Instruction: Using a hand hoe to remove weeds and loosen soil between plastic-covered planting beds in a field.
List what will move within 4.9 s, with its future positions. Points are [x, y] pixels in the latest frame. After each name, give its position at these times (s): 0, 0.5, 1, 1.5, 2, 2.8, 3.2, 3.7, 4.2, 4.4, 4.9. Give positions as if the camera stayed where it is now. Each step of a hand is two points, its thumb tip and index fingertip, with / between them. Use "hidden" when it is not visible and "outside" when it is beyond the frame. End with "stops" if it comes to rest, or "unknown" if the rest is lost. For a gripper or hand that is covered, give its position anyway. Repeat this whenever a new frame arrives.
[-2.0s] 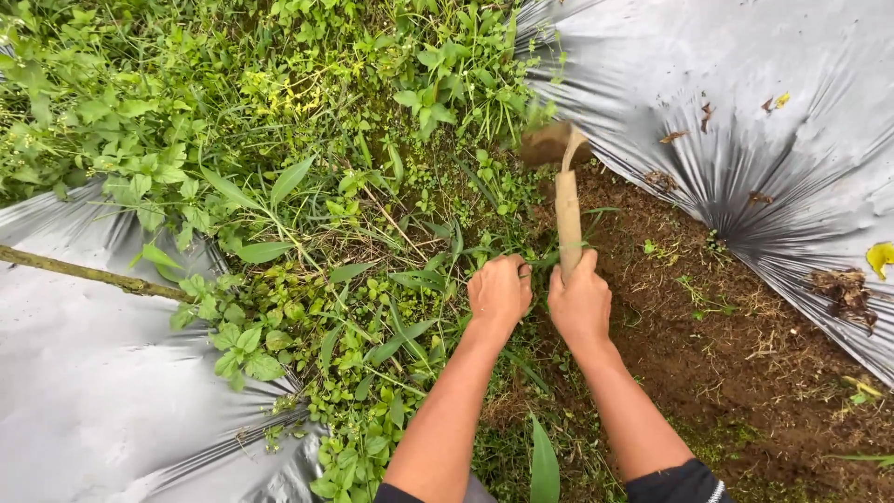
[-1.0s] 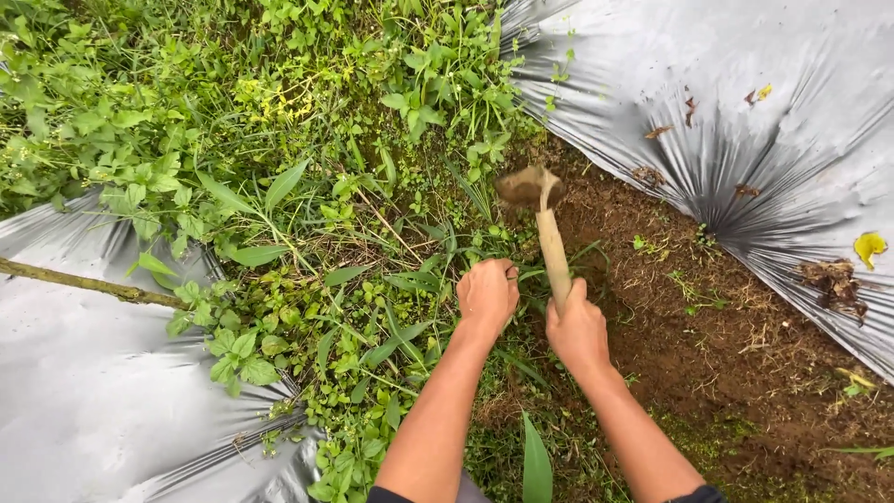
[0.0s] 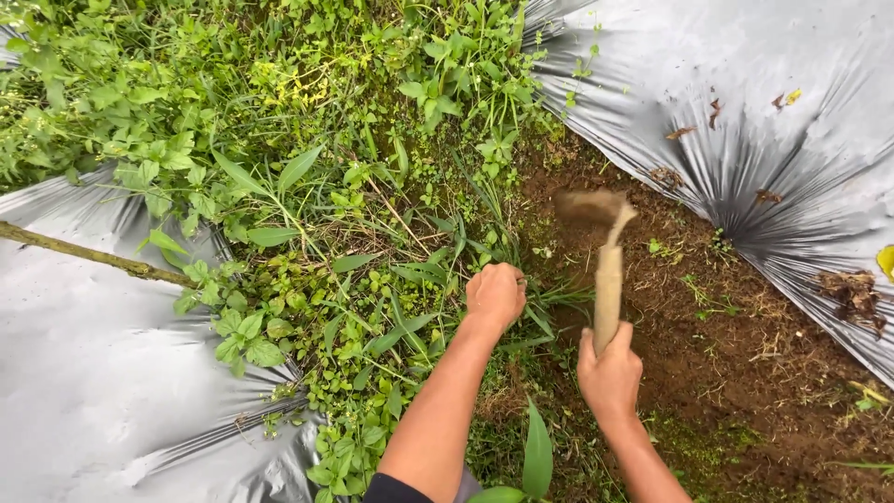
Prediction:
hand hoe with wooden handle: [609, 265] [602, 277] [587, 260] [551, 240] [541, 238] [576, 285] [553, 273] [524, 270] [524, 272] [509, 277] [527, 343]
long-bladed grass clump: [539, 300] [535, 304] [522, 305] [519, 305] [514, 305] [506, 306] [504, 309] [495, 295] [493, 302] [492, 299] [493, 328]
left hand: [517, 289]/[517, 297] [520, 292]/[518, 292] [504, 295]/[500, 289] [502, 294]/[500, 299] [500, 289]/[497, 293] [487, 312]/[486, 311] [493, 303]/[487, 291] [492, 310]/[490, 298] [487, 314]/[482, 302] [488, 319]/[483, 305] [485, 345]/[478, 329]
right hand: [581, 336]/[597, 334] [576, 344]/[592, 343] [565, 324]/[580, 322] [549, 306]/[566, 297] [539, 306]/[557, 297] [563, 350]/[574, 351] [550, 341]/[565, 332] [542, 334]/[556, 313] [530, 339]/[542, 329] [526, 346]/[533, 332] [537, 412]/[548, 409]

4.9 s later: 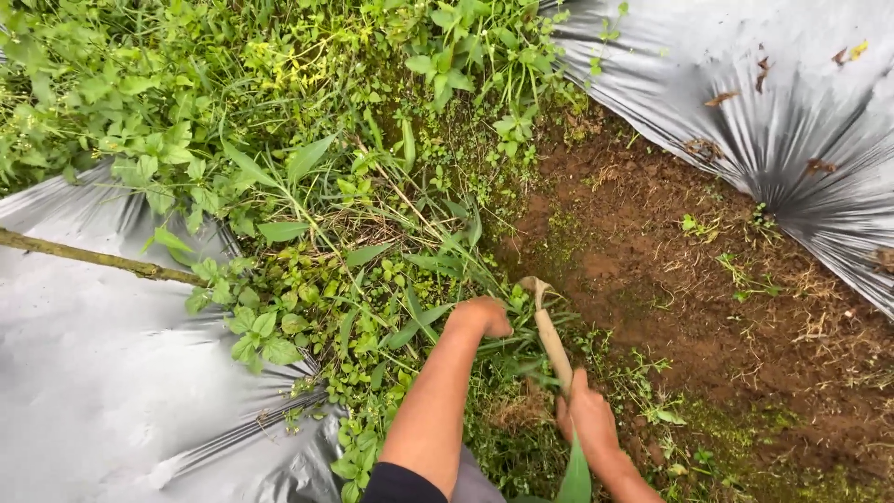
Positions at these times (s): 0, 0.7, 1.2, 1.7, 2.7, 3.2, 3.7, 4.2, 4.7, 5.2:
hand hoe with wooden handle: [546, 328] [538, 279] [555, 332] [612, 359] [866, 383] [793, 312] [810, 301] [758, 305] [830, 301] [742, 284]
long-bladed grass clump: [511, 314] [518, 313] [526, 317] [568, 314] [665, 285] stops
small weed sprig: [738, 277] [738, 277] [738, 277] [738, 277] [738, 277] [725, 250] [721, 252] [714, 266] [703, 262] [702, 269]
left hand: [504, 333]/[496, 315] [516, 321]/[506, 311] [512, 333]/[510, 309] [530, 322]/[529, 327] [684, 240]/[683, 221] [675, 251]/[681, 250] [668, 259]/[677, 261] [666, 271]/[673, 275] [652, 270]/[657, 274] [655, 273]/[660, 275]
right hand: [558, 398]/[569, 394] [555, 352]/[566, 334] [561, 399]/[567, 393] [593, 426]/[603, 430] [750, 420]/[772, 428] [723, 378]/[738, 385] [733, 363]/[750, 371] [702, 381]/[717, 377] [739, 357]/[756, 361] [705, 362]/[717, 360]

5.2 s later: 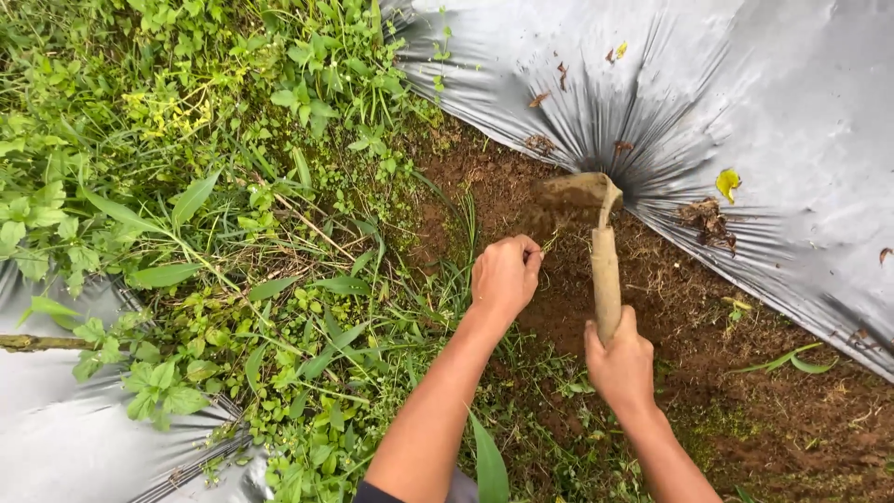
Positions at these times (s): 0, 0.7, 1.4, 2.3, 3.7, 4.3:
hand hoe with wooden handle: [605, 253] [701, 276] [616, 287] [577, 318] [560, 380] [558, 427]
long-bladed grass clump: [462, 270] [462, 270] [462, 270] [469, 257] [528, 322] [582, 393]
left hand: [533, 256]/[538, 257] [536, 259]/[541, 260] [509, 274]/[517, 277] [483, 293]/[464, 256] [533, 366]/[532, 371] [547, 391]/[574, 391]
right hand: [588, 328]/[599, 324] [627, 327]/[644, 331] [575, 352]/[594, 349] [559, 380]/[569, 385] [543, 441]/[554, 441] [542, 487]/[554, 482]

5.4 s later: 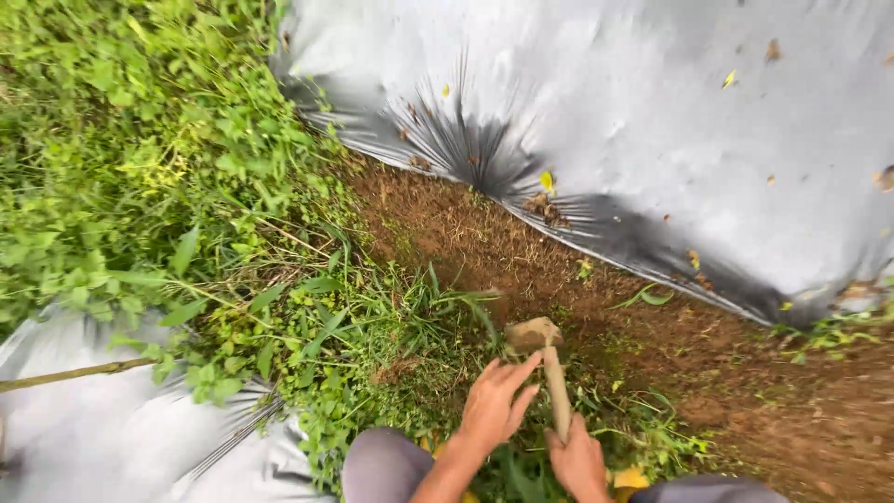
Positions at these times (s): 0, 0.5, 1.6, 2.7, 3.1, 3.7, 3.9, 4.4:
hand hoe with wooden handle: [553, 372] [664, 479] outside outside outside outside outside outside
left hand: [536, 385]/[541, 355] outside outside outside outside outside outside outside
right hand: [548, 430]/[569, 422] outside outside outside outside outside outside outside

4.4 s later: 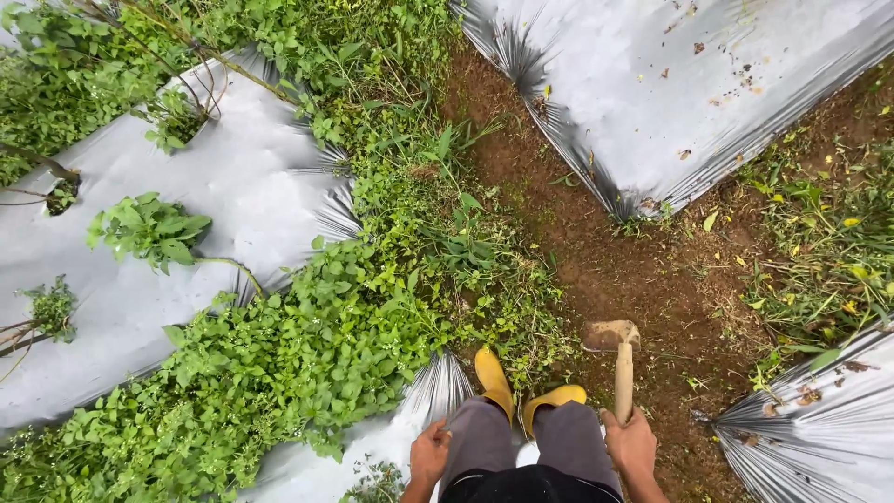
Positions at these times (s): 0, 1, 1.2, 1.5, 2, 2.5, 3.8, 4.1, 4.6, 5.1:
hand hoe with wooden handle: [624, 362] [643, 376] [629, 344] [588, 291] [522, 225] [520, 280] [555, 292] [528, 304] [485, 296] [528, 236]
pile of uprooted weeds: [475, 257] [475, 257] [475, 257] [475, 257] [475, 257] [489, 274] [491, 261] [492, 270] [441, 250] [463, 253]
left hand: [447, 432]/[445, 419] [475, 423]/[472, 410] [497, 414]/[493, 411] [526, 361]/[519, 360] [505, 317]/[500, 342] [498, 287]/[489, 303] [501, 279]/[482, 299] [494, 283]/[479, 294] [448, 276]/[439, 287] [473, 284]/[459, 300]
right hand: [605, 409]/[616, 417] [628, 428]/[640, 433] [622, 395]/[640, 397] [593, 336]/[603, 335] [524, 258]/[531, 256] [526, 315]/[529, 309] [543, 320]/[548, 318] [516, 334]/[521, 331] [486, 327]/[487, 321] [519, 266]/[525, 263]

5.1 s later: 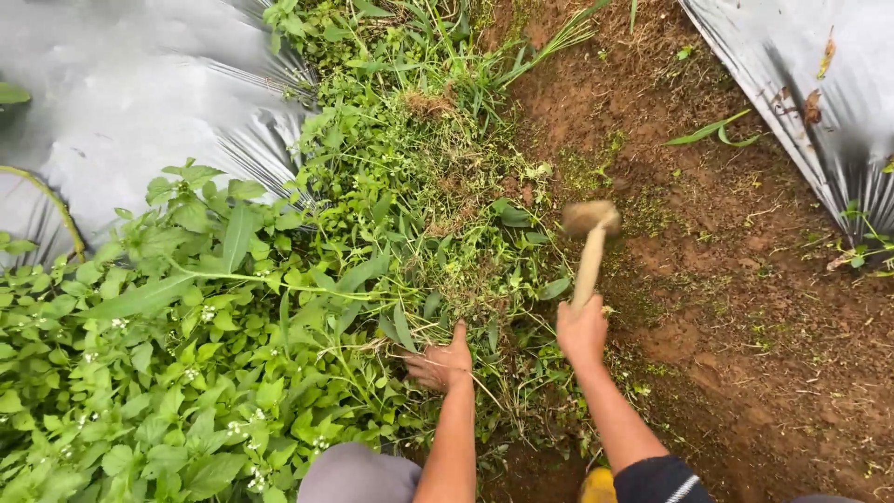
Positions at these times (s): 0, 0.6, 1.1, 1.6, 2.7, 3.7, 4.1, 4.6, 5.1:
hand hoe with wooden handle: [592, 251] [582, 241] [531, 236] [556, 152] [450, 129] [496, 113] [526, 290] [514, 273] [543, 399]
long-bladed grass clump: [506, 78] [506, 78] [506, 78] [506, 78] [494, 78] [508, 91] [530, 222] [523, 208] [567, 305]
pile of uprooted weeds: [461, 279] [464, 261] [464, 254] [454, 265] [444, 255] [458, 239] [463, 252] [453, 259] [492, 324]
left hand: [469, 326]/[436, 351] [476, 309]/[434, 339] [473, 307]/[468, 339] [475, 318]/[462, 339] [479, 347]/[452, 350] [400, 276]/[385, 283] [423, 225]/[398, 234] [466, 329]/[427, 335] [476, 360]/[479, 364]
right hand: [564, 307]/[577, 304] [560, 303]/[566, 304] [523, 292]/[534, 286] [533, 213]/[545, 207] [463, 177]/[470, 173] [490, 167]/[505, 159] [524, 326]/[532, 319] [513, 312]/[524, 303] [532, 443]/[540, 437]

